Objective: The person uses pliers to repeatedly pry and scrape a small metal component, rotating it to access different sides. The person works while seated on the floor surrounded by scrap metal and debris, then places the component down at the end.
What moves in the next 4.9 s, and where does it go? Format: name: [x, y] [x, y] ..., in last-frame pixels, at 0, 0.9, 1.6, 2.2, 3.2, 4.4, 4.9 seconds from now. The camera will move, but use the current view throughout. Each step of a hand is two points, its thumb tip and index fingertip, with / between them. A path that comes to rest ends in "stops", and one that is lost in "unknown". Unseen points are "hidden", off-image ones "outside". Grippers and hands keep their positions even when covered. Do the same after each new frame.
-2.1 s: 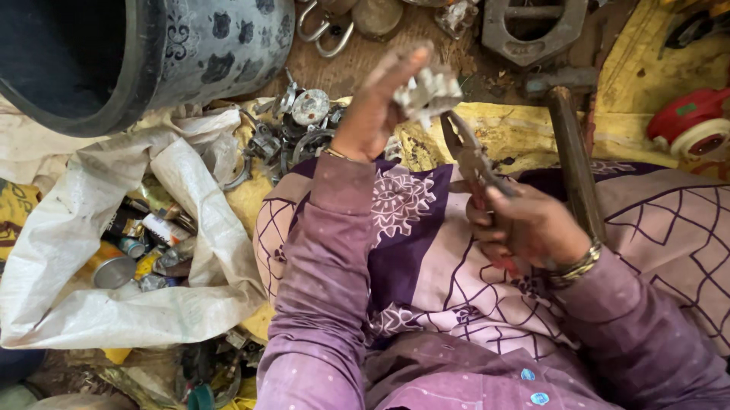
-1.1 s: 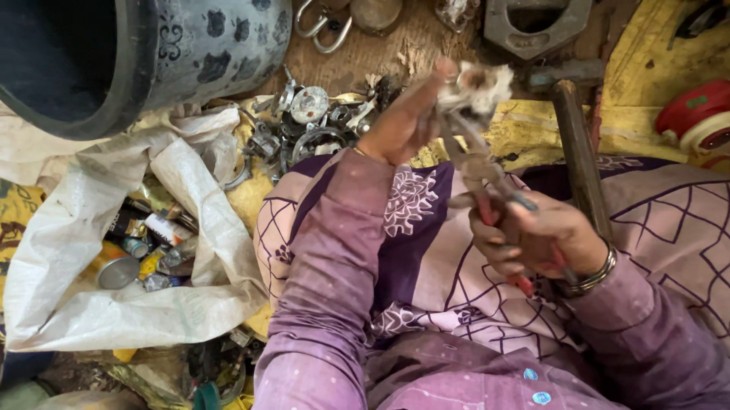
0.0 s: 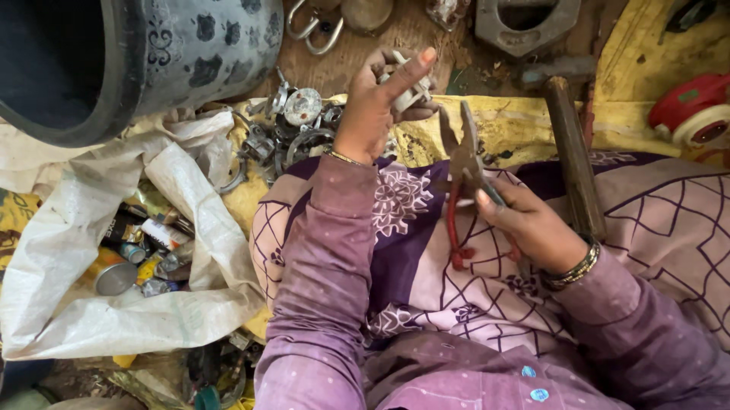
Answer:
small pale gray metal casting: [408, 83] [428, 92] [431, 96] [439, 88] [438, 93] [451, 88] [452, 88]
red-handled pliers: [470, 178] [467, 187] [476, 186] [503, 177] [476, 193] [467, 191] [468, 189]
left hand: [422, 62]/[414, 62] [437, 77]/[446, 69] [450, 82]/[448, 74] [405, 59]/[444, 73] [408, 70]/[439, 54] [422, 65]/[466, 66] [432, 67]/[470, 66]
right hand: [480, 205]/[466, 192] [490, 207]/[465, 207] [487, 215]/[460, 206] [512, 209]/[494, 203] [479, 219]/[473, 218] [484, 214]/[470, 223] [485, 209]/[464, 218]

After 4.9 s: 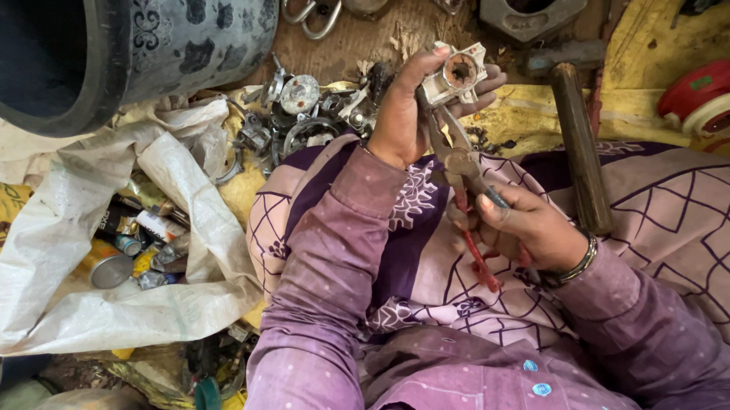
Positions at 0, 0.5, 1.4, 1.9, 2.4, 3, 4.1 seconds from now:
small pale gray metal casting: [455, 75] [436, 88] [433, 81] [438, 66] [426, 60] [430, 63] [437, 68]
red-handled pliers: [470, 180] [482, 172] stops
left hand: [434, 52]/[473, 52] [425, 45]/[440, 70] [427, 54]/[437, 58] [424, 86]/[429, 50] [422, 49]/[428, 46] [412, 89]/[418, 51] [418, 66]/[436, 39]
right hand: [488, 200]/[466, 209] [490, 204]/[482, 206] [479, 195]/[480, 202] [491, 193]/[471, 193] [481, 195]/[474, 180] [509, 184]/[461, 184] [518, 182]/[471, 183]

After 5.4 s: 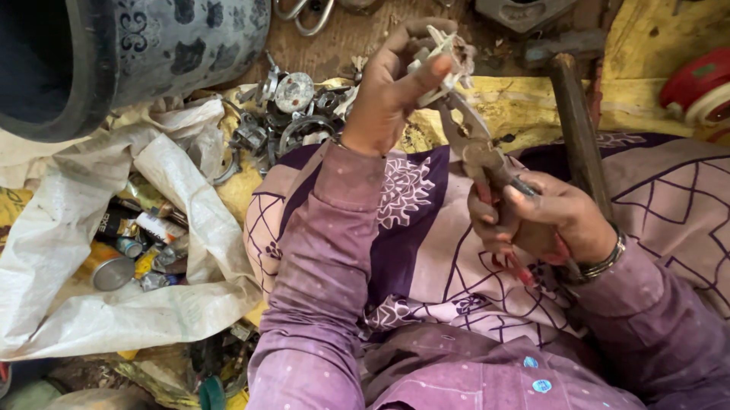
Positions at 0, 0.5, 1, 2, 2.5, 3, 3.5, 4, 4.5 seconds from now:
small pale gray metal casting: [443, 65] [443, 74] [422, 85] [426, 59] [433, 65] [436, 63] [428, 78] [409, 70] [427, 78]
red-handled pliers: [488, 172] [499, 165] [480, 166] [488, 154] [487, 155] [489, 153] [478, 170] [472, 170] [469, 171]
left hand: [444, 67]/[448, 29] [425, 83]/[458, 34] [437, 67]/[429, 69] [401, 49]/[424, 27] [411, 59]/[432, 34] [412, 64]/[430, 18] [435, 66]/[437, 34] [399, 37]/[403, 27] [428, 46]/[431, 31]
right hand: [514, 195]/[487, 196] [535, 188]/[496, 190] [476, 197]/[478, 198] [511, 177]/[474, 162] [509, 171]/[474, 170] [510, 169]/[483, 180] [487, 186]/[478, 197] [479, 191]/[461, 172] [479, 190]/[455, 180]

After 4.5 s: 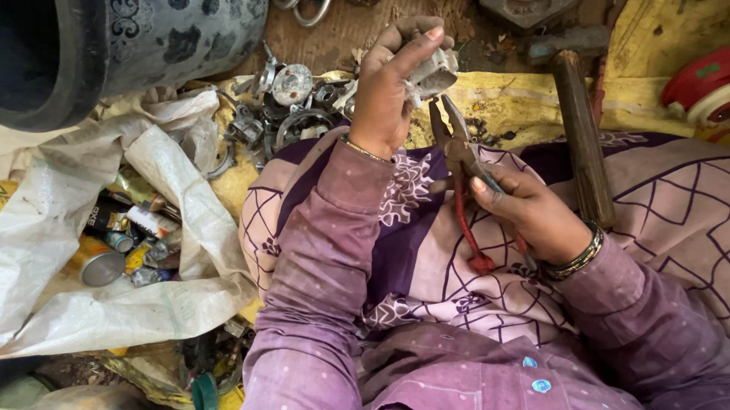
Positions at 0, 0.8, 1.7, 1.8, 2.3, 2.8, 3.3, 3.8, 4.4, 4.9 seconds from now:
small pale gray metal casting: [429, 73] [445, 56] [426, 61] [428, 62] [436, 69] [440, 71] [443, 78] [425, 49] [430, 59] [432, 64]
left hand: [431, 40]/[434, 24] [424, 54]/[456, 10] [435, 41]/[445, 32] [438, 44]/[448, 34] [447, 53]/[462, 47] [459, 62]/[461, 48] [470, 74]/[451, 51] [417, 41]/[441, 9] [410, 38]/[452, 24] [416, 44]/[448, 21]
right hand: [479, 187]/[454, 177] [513, 185]/[477, 191] [477, 193]/[448, 189] [480, 194]/[449, 191] [481, 196]/[451, 187] [479, 193]/[454, 196] [460, 204]/[466, 179] [493, 187]/[461, 184] [500, 197]/[452, 184] [489, 194]/[457, 194]

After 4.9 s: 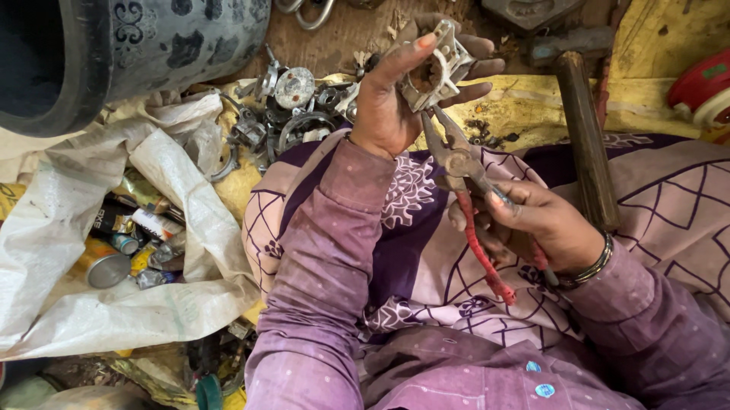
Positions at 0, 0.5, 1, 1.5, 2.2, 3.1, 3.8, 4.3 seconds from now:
small pale gray metal casting: [435, 66] [440, 74] [435, 62] [433, 69] [442, 76] [438, 75] [448, 64] [450, 71]
red-handled pliers: [470, 180] [477, 182] [472, 176] [469, 182] [470, 183] [499, 177] [505, 166] [501, 166]
left hand: [418, 47]/[450, 24] [436, 55]/[453, 32] [437, 42]/[441, 31] [426, 44]/[448, 28] [441, 53]/[458, 34] [455, 91]/[458, 37] [433, 78]/[448, 24] [420, 86]/[438, 2]
right hand: [492, 196]/[460, 196] [506, 190]/[472, 201] [489, 200]/[469, 188] [499, 199]/[460, 193] [498, 197]/[465, 199] [522, 199]/[498, 210] [513, 193]/[494, 192] [500, 187]/[492, 191]

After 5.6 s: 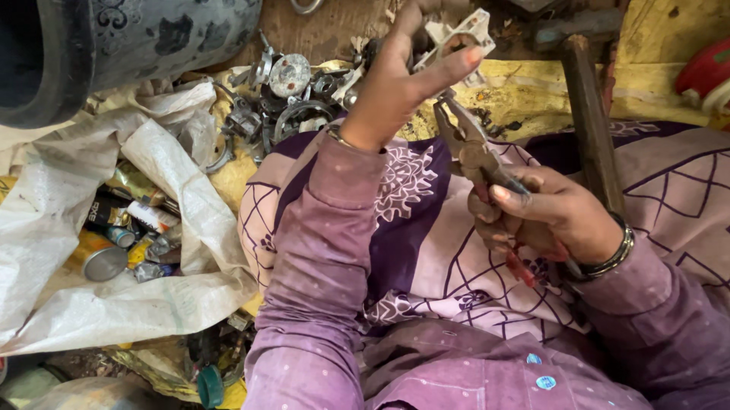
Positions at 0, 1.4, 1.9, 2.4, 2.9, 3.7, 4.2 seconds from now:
small pale gray metal casting: [455, 50] [447, 53] [441, 61] [448, 54] [440, 48] [402, 56] [415, 55]
red-handled pliers: [485, 170] [507, 146] [484, 164] [476, 178] [499, 161] [501, 154] [515, 132]
left hand: [468, 57]/[456, 14] [428, 63]/[440, 9] [418, 50]/outside [460, 62]/[463, 29] [434, 51]/[445, 0] [383, 3]/[415, 16] [387, 3]/[427, 10]
right hand: [500, 190]/[490, 204] [502, 172]/[501, 181] [488, 191]/[483, 200] [493, 198]/[481, 210] [514, 182]/[489, 185] [505, 168]/[493, 177] [527, 140]/[504, 141]

